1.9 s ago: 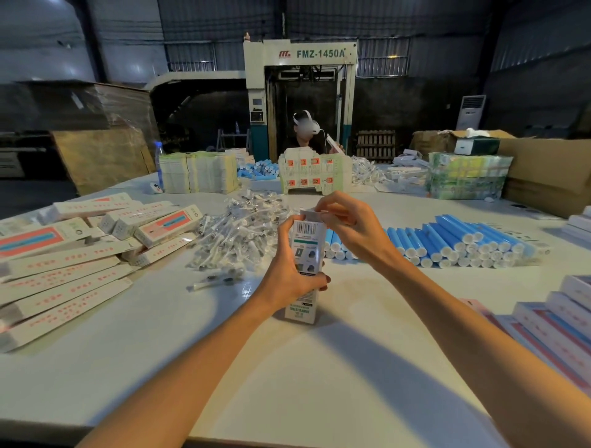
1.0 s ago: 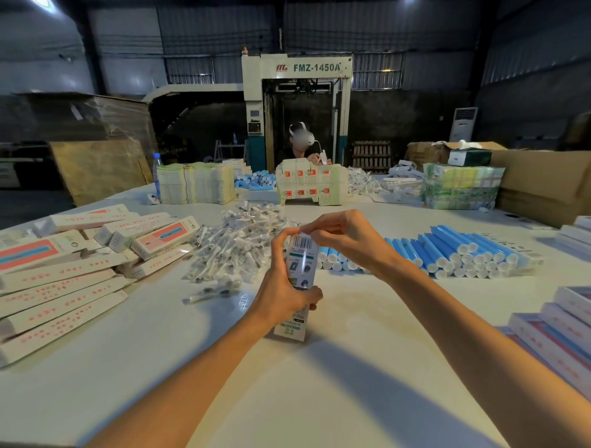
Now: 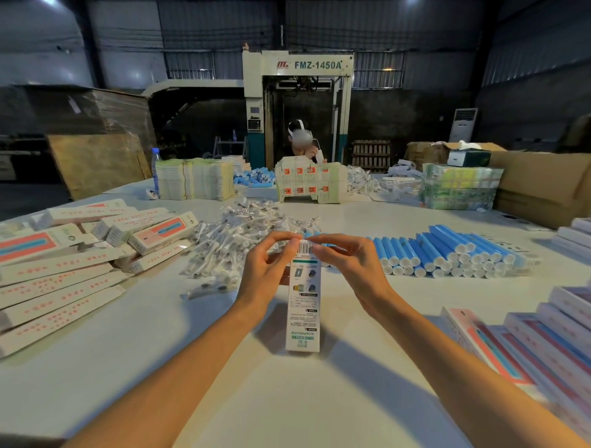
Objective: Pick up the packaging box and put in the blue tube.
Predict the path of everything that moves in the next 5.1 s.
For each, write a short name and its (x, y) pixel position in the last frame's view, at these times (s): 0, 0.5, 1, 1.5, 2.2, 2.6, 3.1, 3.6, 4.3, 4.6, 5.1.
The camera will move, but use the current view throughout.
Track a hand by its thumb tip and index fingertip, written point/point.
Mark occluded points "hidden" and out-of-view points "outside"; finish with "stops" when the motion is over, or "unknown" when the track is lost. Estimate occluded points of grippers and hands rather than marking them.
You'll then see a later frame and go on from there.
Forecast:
white and pink packaging box: (304, 296) (314, 283) (339, 303) (486, 355) (496, 339) stops
white and pink packaging box: (63, 264) (63, 264) (63, 264) (63, 264) (63, 264) (63, 264) (37, 270) (186, 248) (281, 281) (291, 274) (299, 268)
left hand: (295, 240)/(297, 237) (289, 240)/(291, 236) (303, 250)/(306, 250) (331, 303)/(341, 310) (324, 300)/(335, 303) (271, 268)/(270, 272) (109, 270)/(93, 250) (207, 225)/(188, 223) (277, 236)/(287, 266) (286, 258)/(292, 266) (305, 255)/(307, 257)
right hand: (315, 246)/(310, 241) (313, 248)/(298, 249) (330, 268)/(320, 260) (458, 310)/(470, 300) (376, 267)/(381, 274) (307, 275)/(311, 284) (302, 277)/(307, 289) (303, 279)/(307, 291) (395, 231)/(402, 222) (429, 240)/(436, 234) (440, 241)/(451, 235)

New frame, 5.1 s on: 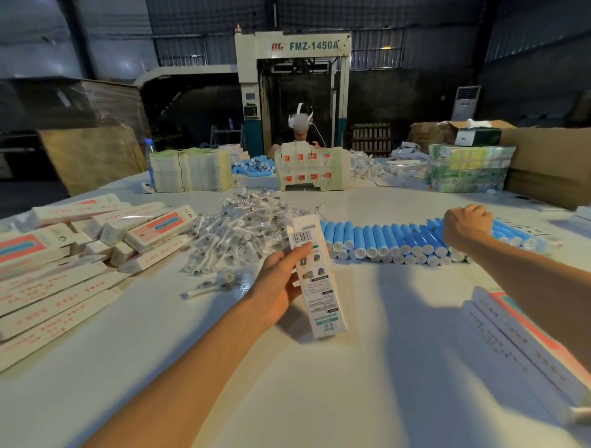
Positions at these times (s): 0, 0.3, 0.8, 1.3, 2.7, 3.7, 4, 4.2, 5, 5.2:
white and pink packaging box: (318, 277) (321, 278) (313, 301) (300, 299) (229, 266) (323, 322) (318, 316) (319, 312) (324, 313) (323, 312)
blue tube: hidden (443, 231) (347, 172) (312, 203) hidden hidden hidden hidden hidden hidden
small white part in clear wrapper: hidden hidden hidden hidden hidden (311, 192) (304, 216) hidden hidden hidden
left hand: (313, 248)/(314, 249) (316, 247)/(315, 242) (316, 248)/(309, 239) (311, 242)/(308, 237) (238, 229)/(235, 226) (323, 247)/(313, 236) (320, 244)/(311, 236) (315, 244)/(303, 231) (321, 269)/(297, 223) (329, 273)/(300, 227)
right hand: (455, 227)/(466, 220) (455, 229)/(462, 215) (351, 160)/(368, 138) (307, 210)/(305, 180) (284, 268)/(284, 258) (307, 193)/(314, 180) (305, 215)/(303, 216) (319, 220)/(313, 210) (320, 250)/(314, 224) (315, 251)/(314, 222)

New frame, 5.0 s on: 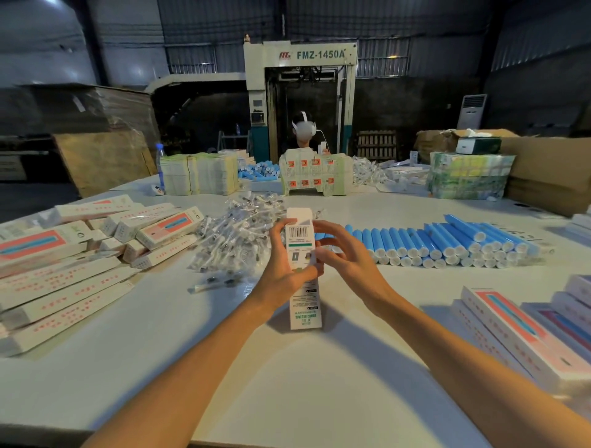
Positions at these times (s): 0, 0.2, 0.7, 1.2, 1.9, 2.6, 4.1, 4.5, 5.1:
white and pink packaging box: (303, 272) (303, 273) (304, 279) (299, 281) (305, 282) (298, 282) (561, 345) (515, 299) (515, 299)
left hand: (319, 266)/(297, 223) (326, 271)/(300, 227) (324, 274)/(306, 232) (324, 274)/(306, 232) (327, 277)/(303, 225) (323, 272)/(302, 227) (337, 289)/(348, 294) (335, 292)/(347, 294) (256, 252)/(254, 244)
right hand: (318, 249)/(313, 224) (314, 249)/(313, 222) (322, 218)/(318, 209) (319, 221)/(309, 222) (320, 229)/(315, 226) (313, 239)/(312, 227) (502, 300)/(526, 290) (415, 265)/(430, 259) (327, 271)/(328, 285)

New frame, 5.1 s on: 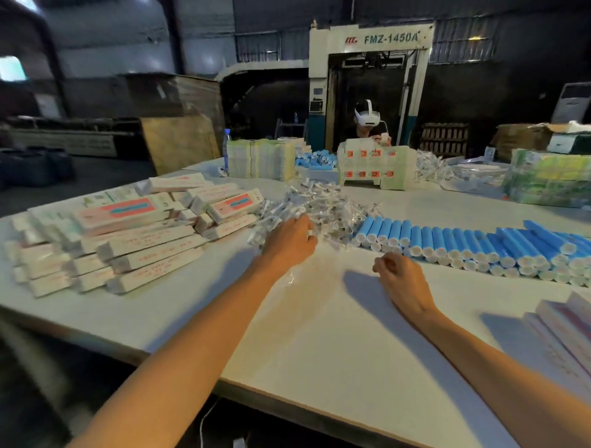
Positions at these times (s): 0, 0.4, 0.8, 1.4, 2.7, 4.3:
white and pink packaging box: (146, 241) (146, 241) (172, 228) (386, 241) (380, 255) (324, 229)
blue tube: (549, 236) (549, 236) (549, 236) (549, 236) (421, 163) hidden
left hand: (312, 235)/(310, 228) (183, 233)/(160, 218) (180, 232)/(180, 214) (376, 220)/(377, 225) (379, 238)/(380, 233) (312, 221)/(310, 218)
right hand: (380, 262)/(380, 275) (375, 259)/(371, 273) (373, 260)/(371, 274) (455, 215)/(456, 220) (407, 168)/(456, 126) (319, 238)/(316, 241)

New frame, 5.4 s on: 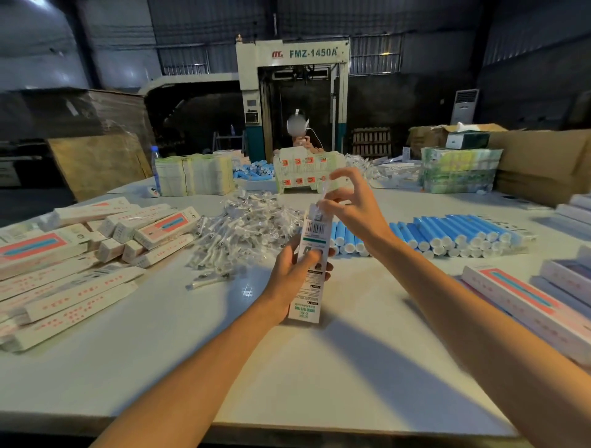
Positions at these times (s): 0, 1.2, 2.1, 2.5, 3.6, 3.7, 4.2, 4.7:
left hand: (320, 251)/(317, 236) (330, 268)/(312, 220) (329, 270)/(312, 227) (331, 268)/(311, 223) (329, 270)/(312, 217) (329, 269)/(311, 219) (332, 263)/(306, 223) (290, 234)/(307, 237)
right hand: (322, 203)/(330, 180) (320, 250)/(321, 226) (327, 218)/(320, 219) (320, 220)/(317, 220) (319, 237)/(314, 221) (320, 236)/(314, 223) (316, 240)/(316, 215) (304, 259)/(299, 247)

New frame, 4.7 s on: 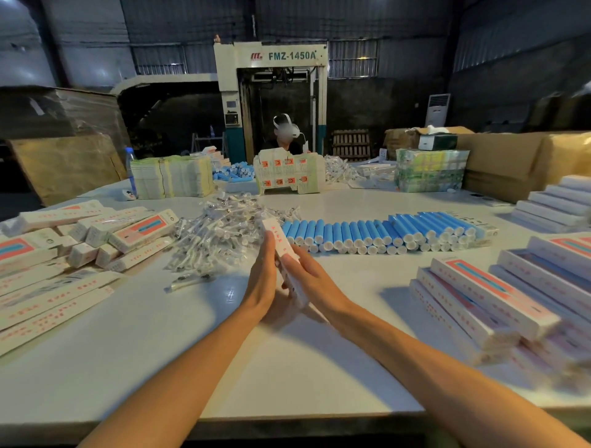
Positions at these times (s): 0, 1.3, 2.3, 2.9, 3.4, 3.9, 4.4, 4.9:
white and pink packaging box: (285, 259) (467, 254) stops
white and pink packaging box: (57, 297) (57, 297) (60, 296) (170, 243) (266, 241) (268, 237) (267, 238) (277, 244)
blue tube: hidden hidden hidden hidden hidden hidden (335, 227) (300, 179)
left hand: (269, 233)/(286, 236) (315, 274)/(322, 281) (84, 284)/(56, 266) (183, 246)/(158, 224) (268, 242)/(270, 237) (274, 249)/(273, 237) (281, 249)/(276, 236) (287, 249)/(279, 234)
right hand: (283, 257)/(278, 246) (353, 237)/(359, 247) (288, 255)/(283, 265) (287, 255)/(281, 267) (318, 237)/(325, 226) (329, 247)/(324, 232) (342, 237)/(346, 241) (287, 190)/(318, 153)

